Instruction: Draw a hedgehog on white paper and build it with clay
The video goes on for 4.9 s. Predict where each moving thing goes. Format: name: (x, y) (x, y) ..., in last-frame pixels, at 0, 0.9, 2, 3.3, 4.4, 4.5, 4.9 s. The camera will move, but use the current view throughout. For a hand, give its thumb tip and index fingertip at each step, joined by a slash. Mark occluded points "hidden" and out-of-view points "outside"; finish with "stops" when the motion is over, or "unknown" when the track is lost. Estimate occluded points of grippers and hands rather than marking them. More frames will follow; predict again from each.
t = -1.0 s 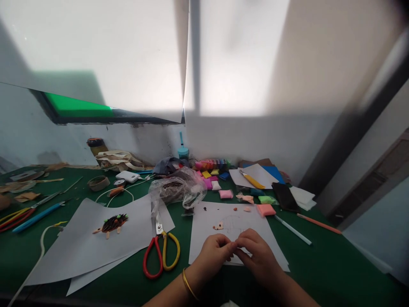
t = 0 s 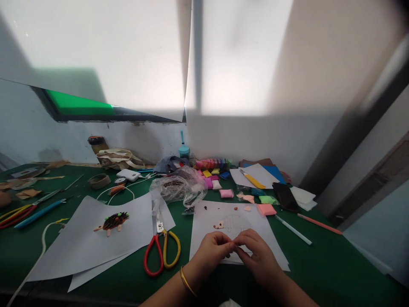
small peach clay strip: (233, 244) (263, 223) (238, 239) stops
left hand: (238, 245)/(234, 248) (226, 232)/(224, 235) (221, 235)/(224, 235) (214, 230)/(217, 229) (215, 228)/(223, 222) (216, 228)/(223, 225) (217, 228)/(224, 221)
right hand: (235, 247)/(232, 249) (266, 222)/(261, 219) (238, 240)/(238, 243) stops

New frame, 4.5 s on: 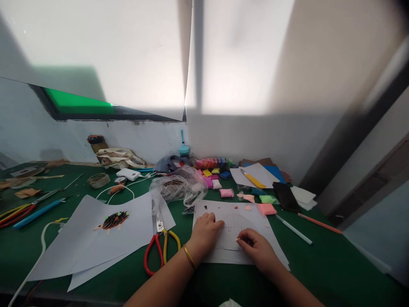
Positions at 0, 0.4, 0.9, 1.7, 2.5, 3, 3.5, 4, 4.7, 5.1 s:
left hand: (216, 228)/(224, 224) (217, 227)/(224, 220) (240, 234)/(236, 241) (237, 236)/(233, 244) (240, 237)/(239, 245) (235, 230)/(237, 243) (239, 236)/(239, 246) (240, 238)/(238, 246) (234, 228)/(239, 247) (231, 225)/(241, 242)
right hand: (239, 239)/(238, 242) (238, 239)/(238, 241) (237, 234)/(235, 239) (232, 244)/(231, 240) (234, 242)/(236, 243) stops

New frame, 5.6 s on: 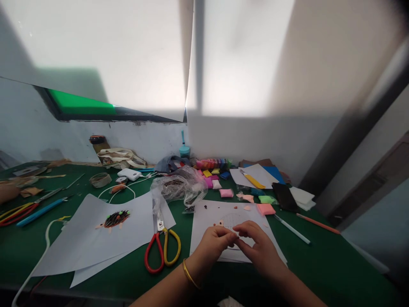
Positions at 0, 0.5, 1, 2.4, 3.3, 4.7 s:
left hand: (239, 234)/(239, 242) (237, 233)/(236, 243) (236, 233)/(235, 239) (233, 232)/(232, 237) (233, 229)/(233, 232) (230, 253)/(230, 253)
right hand: (235, 238)/(233, 235) (236, 239)/(233, 237) (236, 238)/(234, 234) (236, 233)/(235, 238) (235, 232)/(233, 231) (236, 229)/(233, 232)

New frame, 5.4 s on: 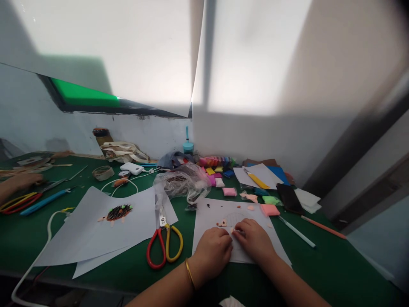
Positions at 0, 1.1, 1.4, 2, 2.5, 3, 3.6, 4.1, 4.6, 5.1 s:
left hand: (231, 248)/(233, 246) (230, 244)/(233, 235) (231, 245)/(234, 237) (232, 245)/(236, 231) (232, 246)/(236, 232) (232, 245)/(235, 233) (233, 244)/(236, 237) (229, 240)/(230, 242) (228, 240)/(229, 243) (229, 240)/(230, 240)
right hand: (237, 230)/(236, 232) (237, 230)/(236, 234) (237, 230)/(237, 234) (239, 231)/(233, 228) (239, 231)/(232, 228) (240, 232)/(232, 227) (242, 232)/(233, 228) (242, 236)/(232, 231) (241, 241)/(232, 238) (242, 234)/(233, 228)

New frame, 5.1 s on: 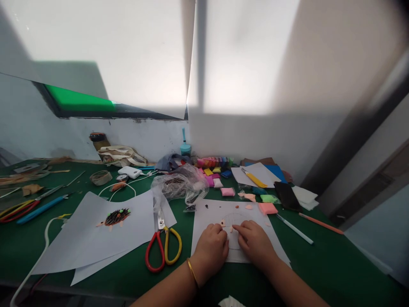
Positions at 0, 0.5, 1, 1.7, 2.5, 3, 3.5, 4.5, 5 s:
peach clay lump: (249, 206) (249, 206) (249, 206) (250, 207) (234, 222) (248, 207) stops
small peach clay strip: hidden hidden hidden hidden hidden (232, 222) (230, 220) (234, 233) (235, 233)
left hand: (226, 240)/(228, 240) (227, 243)/(234, 229) (230, 239)/(234, 226) (233, 233)/(234, 220) (238, 224)/(235, 222) (233, 223)/(234, 225) (231, 223)/(232, 219) (236, 235)/(233, 238) (237, 234)/(236, 237)
right hand: (240, 234)/(231, 228) (240, 234)/(231, 227) (255, 225)/(249, 220) (248, 206)/(246, 206) (238, 226)/(235, 228) (246, 208)/(244, 207) (251, 212)/(244, 206) (235, 237)/(230, 231) (237, 237)/(233, 232)

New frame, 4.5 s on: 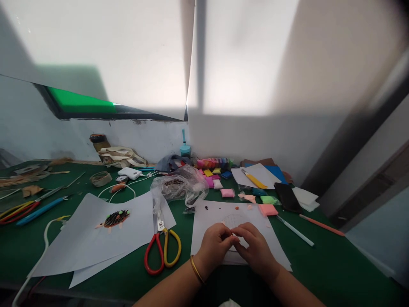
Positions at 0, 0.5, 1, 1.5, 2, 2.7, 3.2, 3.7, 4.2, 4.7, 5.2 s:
small peach clay strip: (233, 235) (234, 235) (234, 235) (234, 235) (248, 228) (235, 241) (235, 242) (247, 228) (247, 229) stops
right hand: (234, 239)/(230, 233) (237, 239)/(233, 235) (236, 238)/(233, 236) (236, 238)/(231, 234) (250, 228)/(249, 236) (235, 242)/(236, 246) (236, 241)/(239, 246) (248, 228)/(246, 229) (248, 230)/(247, 233) (246, 233)/(246, 235) (250, 235)/(244, 232)

